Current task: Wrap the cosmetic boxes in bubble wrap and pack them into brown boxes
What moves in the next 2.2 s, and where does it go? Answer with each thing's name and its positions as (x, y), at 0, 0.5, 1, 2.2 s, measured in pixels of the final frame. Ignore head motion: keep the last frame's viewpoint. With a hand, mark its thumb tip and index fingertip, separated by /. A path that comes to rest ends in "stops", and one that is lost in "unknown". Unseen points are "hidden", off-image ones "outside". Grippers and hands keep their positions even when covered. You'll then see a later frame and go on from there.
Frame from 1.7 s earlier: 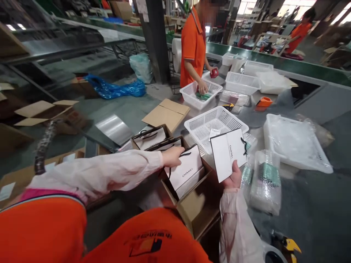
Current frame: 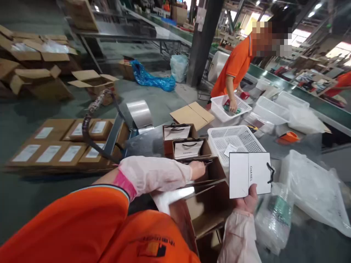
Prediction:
white Chanel paper bag: (250, 175) (259, 199) (242, 222) (255, 160)
open brown cardboard box: (210, 245) (210, 245) (210, 245) (198, 254)
right hand: (254, 183)/(247, 175) (266, 208)/(261, 202) (268, 229)/(254, 221) outside

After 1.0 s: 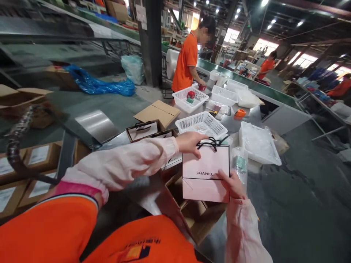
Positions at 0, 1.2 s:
white Chanel paper bag: (206, 173) (205, 127)
open brown cardboard box: (206, 221) (186, 217)
left hand: (198, 155)/(203, 140) (191, 118)/(188, 112)
right hand: (219, 168)/(214, 170) (212, 210)/(207, 219)

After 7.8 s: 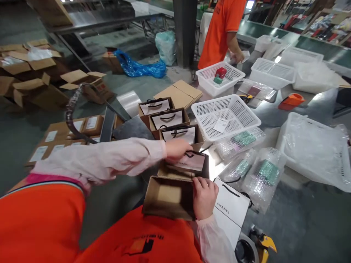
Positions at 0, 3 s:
left hand: (182, 155)/(185, 156) (178, 167)/(180, 164)
right hand: (196, 183)/(193, 179) (174, 170)/(176, 162)

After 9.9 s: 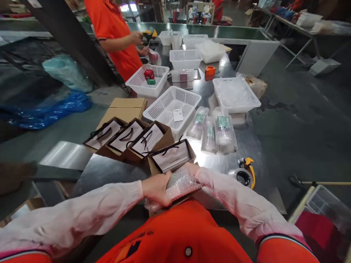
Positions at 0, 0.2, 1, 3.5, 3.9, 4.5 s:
open brown cardboard box: (170, 201) (170, 201) (175, 184) (191, 184) stops
open brown cardboard box: (172, 159) (172, 159) (172, 159) (175, 152) (179, 158) (176, 155)
bubble-wrapped cosmetic box: (180, 185) (182, 190) hidden (191, 180) stops
bubble-wrapped green cosmetic box: (199, 122) (199, 122) (199, 122) (180, 116) (184, 156) (182, 161)

